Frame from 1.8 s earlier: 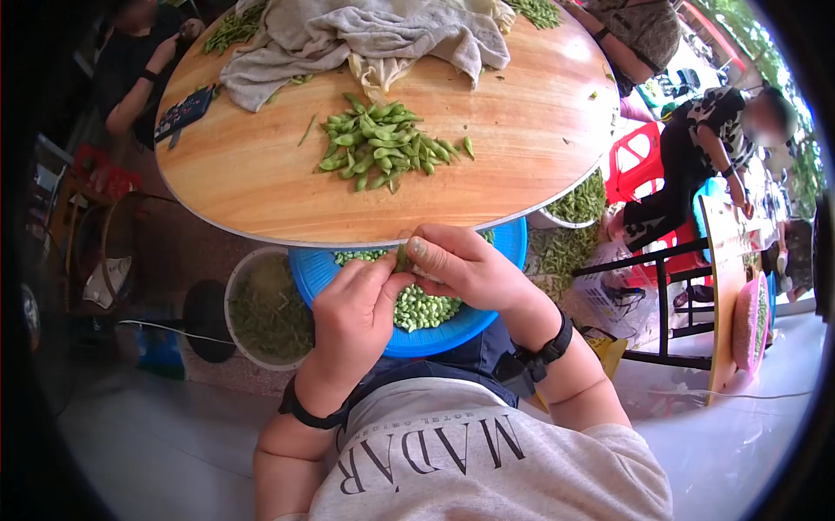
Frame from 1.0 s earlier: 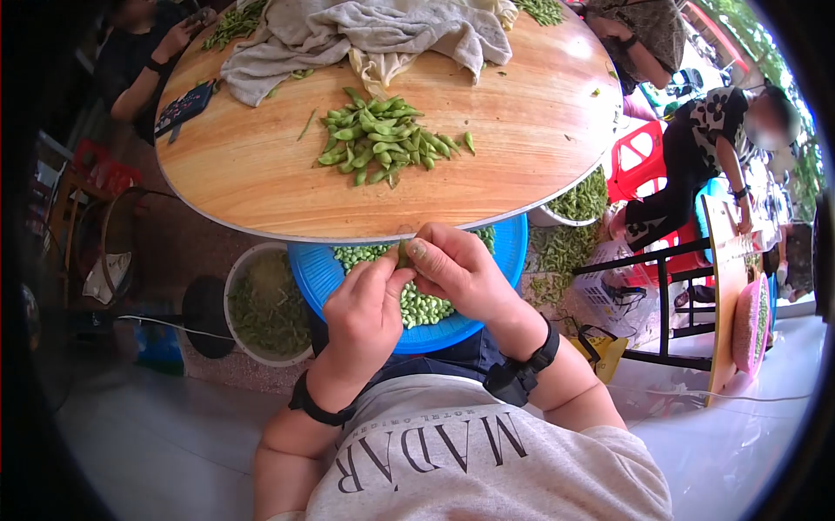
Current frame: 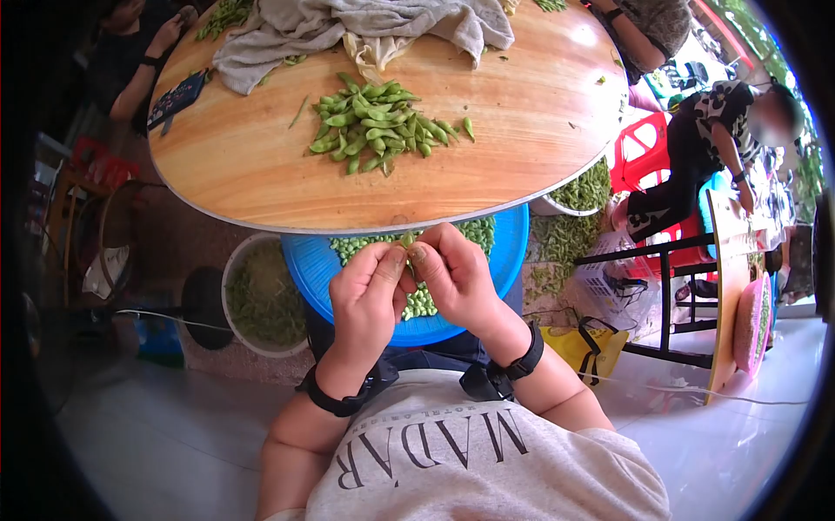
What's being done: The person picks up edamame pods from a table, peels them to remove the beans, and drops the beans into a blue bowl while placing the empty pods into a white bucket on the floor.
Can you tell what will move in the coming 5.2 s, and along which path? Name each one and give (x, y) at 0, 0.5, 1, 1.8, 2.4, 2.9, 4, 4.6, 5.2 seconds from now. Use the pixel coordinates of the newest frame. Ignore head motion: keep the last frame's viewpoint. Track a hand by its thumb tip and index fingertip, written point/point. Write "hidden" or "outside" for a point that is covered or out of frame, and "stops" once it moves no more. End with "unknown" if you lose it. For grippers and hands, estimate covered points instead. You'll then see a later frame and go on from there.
green edamame pod: (408, 244) (403, 258) (372, 280) hidden hidden hidden hidden hidden hidden
green edamame pod: (468, 128) (468, 128) (468, 128) (430, 212) (413, 255) (409, 275) (401, 290) hidden hidden
green edamame pod: (446, 128) (446, 128) (446, 128) (446, 128) (446, 128) (446, 128) (446, 128) (446, 128) (455, 111)
left hand: (395, 251)/(410, 256) (388, 256)/(395, 263) (370, 276)/(375, 278) (424, 196)/(424, 193) (406, 253)/(410, 237) (404, 287)/(401, 277) (385, 283)/(391, 289) (300, 275)/(301, 271) (391, 209)/(391, 186)
right hand: (411, 252)/(418, 259) (403, 272)/(411, 248) (424, 281)/(413, 264) (444, 237)/(463, 219) (441, 261)/(432, 268) (424, 254)/(416, 289) (404, 308)/(424, 297) (445, 235)/(441, 226) (457, 118)/(460, 113)

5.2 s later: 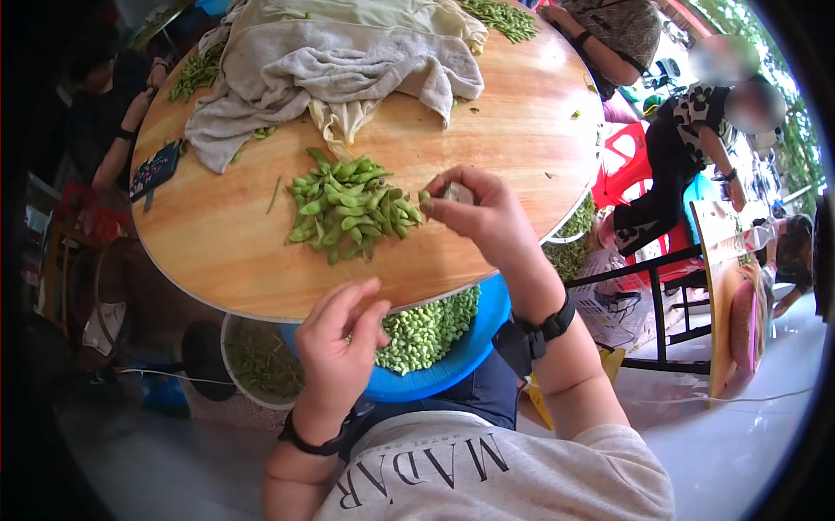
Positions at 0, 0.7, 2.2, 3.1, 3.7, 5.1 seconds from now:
green edamame pod: (425, 198) (398, 337) (394, 361) hidden hidden hidden
green edamame pod: (408, 210) (408, 210) (408, 210) (413, 211) (498, 224) (388, 296)
left hand: (373, 307)/(371, 285) (393, 345)/(391, 325) (387, 360)/(394, 357) (263, 354)/(250, 339) (243, 304)/(242, 287) (392, 304)/(399, 294)
right hand: (428, 207)/(431, 198) (404, 320)/(395, 337) (401, 369)/(413, 368) (423, 221)/(436, 217) (499, 229)/(502, 224) (448, 287)/(425, 305)

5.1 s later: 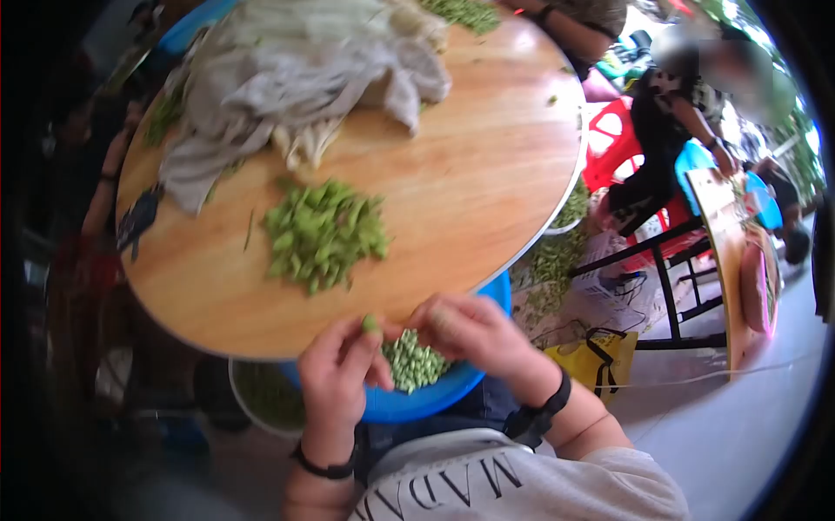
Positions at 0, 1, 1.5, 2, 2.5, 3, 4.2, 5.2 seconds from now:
green edamame pod: (370, 324) (371, 384) (380, 409) (374, 402) hidden hidden hidden hidden
green edamame pod: hidden (374, 259) (374, 259) (374, 259) (378, 249) (377, 350) (362, 407) hidden
left hand: (372, 334)/(380, 321) (368, 384)/(370, 378) (373, 392)/(384, 402) (366, 405)/(373, 408) (268, 398)/(257, 383) (376, 352)/(372, 334) (371, 402)/(369, 397) (247, 403)/(235, 388)
right hand: (429, 309)/(409, 330) (379, 376)/(384, 393) (382, 420)/(386, 391) (388, 401)/(379, 384) (381, 256)/(401, 252) (387, 348)/(392, 346) (364, 401)/(384, 411) (392, 251)/(401, 243)

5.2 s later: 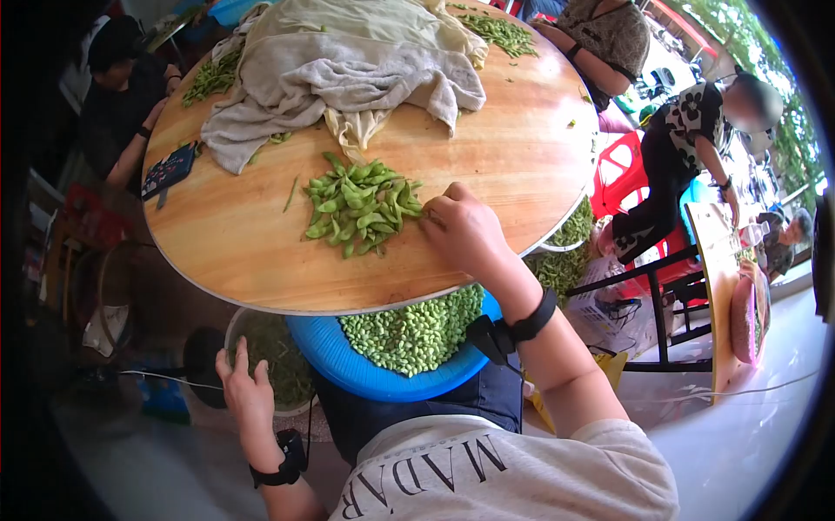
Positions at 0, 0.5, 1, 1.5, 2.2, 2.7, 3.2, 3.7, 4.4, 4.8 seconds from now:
green edamame pod: (416, 214) (399, 275) (414, 325) (402, 338) (407, 390) (415, 377) (414, 366) (415, 363) (420, 370) (406, 357)
left hand: (258, 358)/(248, 342) (405, 287)/(406, 275) (414, 336)/(407, 323) (396, 341)/(401, 340) (396, 377)/(405, 385) (406, 383)/(415, 384) (403, 373)/(410, 374) (405, 369)/(410, 365) (412, 374)/(417, 369) (396, 365)/(401, 360)
right hand: (427, 226)/(435, 221) (420, 307)/(423, 293) (421, 309)/(418, 335) (406, 332)/(412, 344) (410, 387)/(410, 376) (420, 387)/(418, 377) (428, 363)/(414, 359) (415, 366)/(413, 357) (426, 362)/(418, 359) (423, 345)/(417, 345)

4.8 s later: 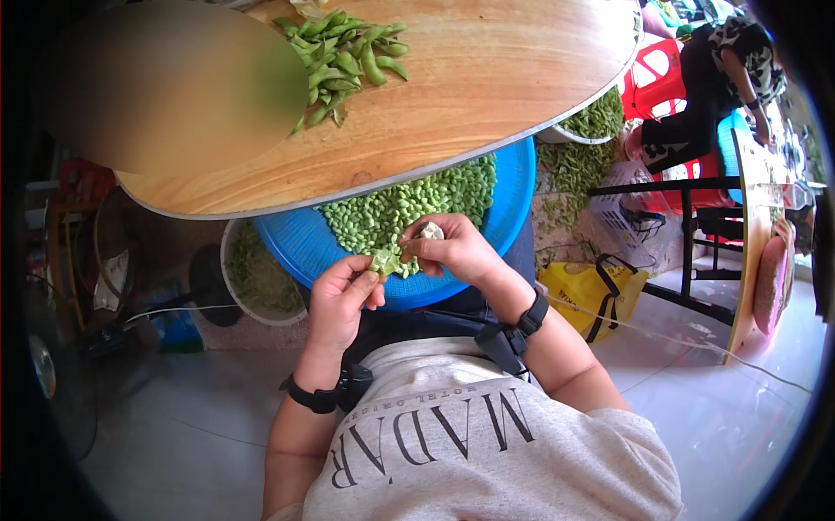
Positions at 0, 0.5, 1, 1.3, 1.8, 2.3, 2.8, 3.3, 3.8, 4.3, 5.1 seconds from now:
green edamame pod: (386, 262) (386, 263) (417, 288) (397, 283) hidden hidden hidden hidden hidden hidden hidden
green edamame pod: hidden hidden hidden hidden hidden (373, 73) (384, 151) (378, 202) (357, 253) (350, 269) (393, 298)
left hand: (374, 272)/(382, 265) (374, 271)/(378, 269) (414, 285)/(416, 290) (395, 280)/(397, 279) (287, 279)/(282, 271) (225, 245)/(227, 231) (372, 163)/(376, 132) (383, 227)/(368, 204) (363, 275)/(355, 255) (328, 255)/(352, 268) (387, 302)/(390, 305)
right hand: (410, 244)/(404, 243) (544, 230)/(538, 216) (425, 296)/(428, 278) (460, 264)/(456, 255) (567, 245)/(566, 236) (378, 86)/(398, 73) (410, 158)/(406, 129) (402, 171)/(387, 226) (356, 239)/(360, 265) (361, 260)/(369, 278) (403, 304)/(392, 289)

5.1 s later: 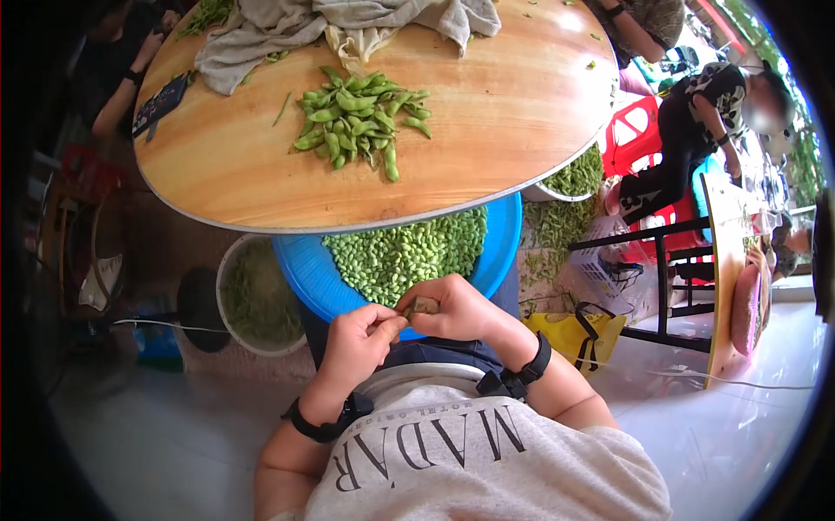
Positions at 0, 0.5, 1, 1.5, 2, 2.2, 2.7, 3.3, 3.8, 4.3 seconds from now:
green edamame pod: (390, 162) (390, 162) (415, 229) (390, 291) (373, 304) (371, 299) (377, 301) (387, 286) (399, 289) (403, 281)
left hand: (398, 320)/(400, 323) (282, 297)/(274, 286) (395, 239)/(400, 217) (388, 304)/(383, 291) (360, 315)/(352, 307) (355, 313)/(347, 305) (359, 312)/(352, 310) (382, 294)/(378, 290) (385, 276)/(397, 279) (402, 285)/(414, 281)
right hand: (412, 322)/(403, 309) (406, 207)/(419, 199) (431, 230)/(426, 219) (400, 267)/(400, 298) (355, 298)/(369, 312) (346, 296)/(361, 310) (356, 301)/(370, 312) (384, 285)/(397, 300) (408, 294)/(412, 295) (414, 279)/(420, 271)

